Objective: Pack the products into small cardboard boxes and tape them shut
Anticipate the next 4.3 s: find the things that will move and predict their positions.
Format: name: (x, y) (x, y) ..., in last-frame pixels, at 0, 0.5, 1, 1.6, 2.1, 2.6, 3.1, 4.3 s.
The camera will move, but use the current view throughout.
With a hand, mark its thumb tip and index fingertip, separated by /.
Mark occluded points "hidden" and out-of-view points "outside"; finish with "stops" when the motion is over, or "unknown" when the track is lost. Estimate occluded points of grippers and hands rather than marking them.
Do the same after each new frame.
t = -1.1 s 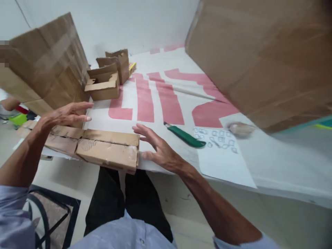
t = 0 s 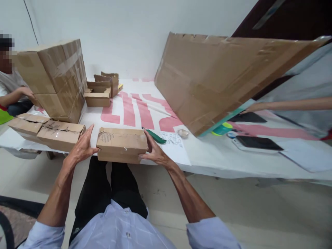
small taped cardboard box: (122, 145) (120, 143) (120, 143) (114, 143) (105, 144) (108, 143) (116, 143) (114, 143)
left hand: (99, 150)/(94, 124) (99, 154)/(91, 129) (101, 158)/(96, 133) (102, 161)/(93, 134) (90, 158)/(88, 143) (91, 154)/(90, 141) (100, 150)/(93, 132) (99, 155)/(94, 128)
right hand: (137, 155)/(142, 128) (131, 156)/(138, 129) (134, 152)/(132, 140) (135, 149)/(132, 142) (135, 154)/(135, 133) (130, 158)/(131, 136) (133, 146)/(135, 132) (135, 161)/(130, 151)

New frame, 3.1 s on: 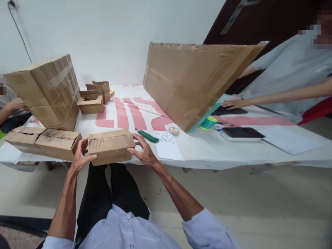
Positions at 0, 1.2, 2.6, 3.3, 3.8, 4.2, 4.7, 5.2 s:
blue snack packet: hidden (108, 148) (108, 148) (107, 148) (107, 149) (107, 146) (108, 132) (104, 127)
left hand: (97, 155)/(89, 139) (96, 160)/(90, 134) (97, 163)/(91, 136) (97, 163)/(91, 135) (97, 162)/(91, 136) (97, 161)/(91, 135) (96, 157)/(88, 132) (98, 138)/(95, 127)
right hand: (128, 148)/(129, 135) (131, 163)/(124, 154) (116, 151)/(115, 143) (117, 145)/(115, 142) (114, 143)/(116, 145) (112, 138)/(113, 141) (120, 118)/(119, 121) (114, 113)/(119, 116)

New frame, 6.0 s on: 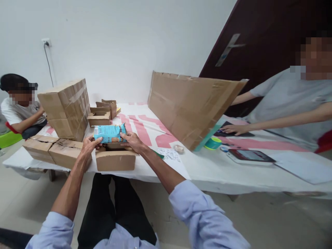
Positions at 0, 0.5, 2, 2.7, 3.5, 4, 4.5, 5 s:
small taped cardboard box: (116, 156) (116, 156) (119, 154) (120, 150) (105, 135) (103, 124) stops
blue snack packet: (110, 133) (109, 127) (107, 126) (108, 122) (108, 122) hidden hidden hidden
left hand: (105, 138)/(101, 139) (102, 133)/(99, 133) (103, 126)/(97, 123) (103, 119)/(99, 117) (113, 144)/(109, 147) (112, 132)/(109, 134) (118, 133)/(114, 130) (102, 161)/(101, 157)
right hand: (117, 133)/(119, 136) (119, 127)/(119, 129) (129, 144)/(127, 143) (131, 142)/(133, 145) (119, 141)/(118, 137) (118, 153)/(117, 152) (118, 151)/(118, 150) (148, 149)/(147, 146)

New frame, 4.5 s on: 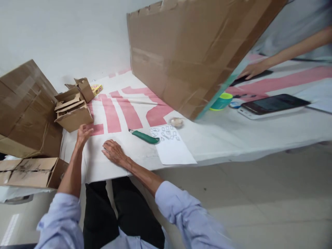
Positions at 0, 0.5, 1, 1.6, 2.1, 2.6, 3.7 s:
small cardboard box with torn seam: (39, 172) (39, 172) (39, 172) (65, 178) (66, 168) (62, 166) (63, 167)
green utility knife: (145, 137) (143, 137) (123, 153) stops
left hand: (95, 130)/(90, 126) (76, 183)/(75, 177) (35, 195)/(24, 186) (52, 188)/(43, 178) (37, 178)/(43, 175) (30, 176)/(38, 174) (33, 177)/(40, 172)
right hand: (102, 151)/(102, 150) (135, 137)/(133, 133) (117, 152)/(116, 151) (83, 166)/(86, 156) (86, 163)/(86, 159) (75, 177)/(72, 170) (71, 171)/(71, 173)

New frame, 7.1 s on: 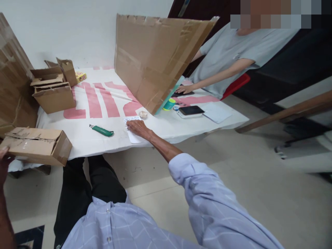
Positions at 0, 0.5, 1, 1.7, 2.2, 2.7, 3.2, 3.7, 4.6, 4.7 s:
small cardboard box with torn seam: hidden hidden hidden (52, 153) (54, 156) (60, 155) (65, 156) (68, 154) (59, 152) (60, 152)
small white sticker: hidden hidden hidden hidden hidden hidden hidden (41, 167) (61, 150) (63, 149)
right hand: (129, 127)/(128, 128) (128, 129)/(128, 131) (131, 129)/(129, 129) (71, 154)/(65, 141) (76, 153)/(72, 144) (81, 147)/(82, 139) (86, 144)/(92, 142) (90, 141)/(93, 140) (58, 147)/(61, 150) (60, 147)/(63, 148)

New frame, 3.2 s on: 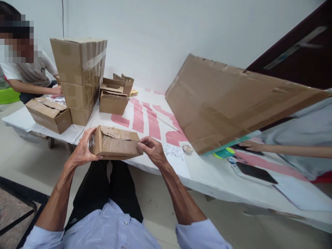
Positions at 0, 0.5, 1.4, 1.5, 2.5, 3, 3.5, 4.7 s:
small cardboard box with torn seam: (116, 143) (119, 143) (121, 138) (121, 138) (124, 139) (125, 140) (126, 140) (107, 138)
small white sticker: hidden (101, 142) (119, 137) (120, 137) (122, 137) (124, 139) (124, 139) (179, 150)
left hand: (103, 157)/(98, 127) (108, 163)/(103, 128) (129, 157)/(120, 124) (129, 157)/(121, 124) (131, 157)/(124, 125) (132, 157)/(126, 126) (132, 157)/(127, 126) (99, 153)/(92, 125)
right hand: (137, 143)/(139, 144) (140, 142)/(140, 143) (121, 134)/(120, 137) (122, 134)/(121, 137) (122, 134)/(122, 137) (125, 135)/(124, 136) (125, 134)/(125, 138) (179, 152)/(177, 153)

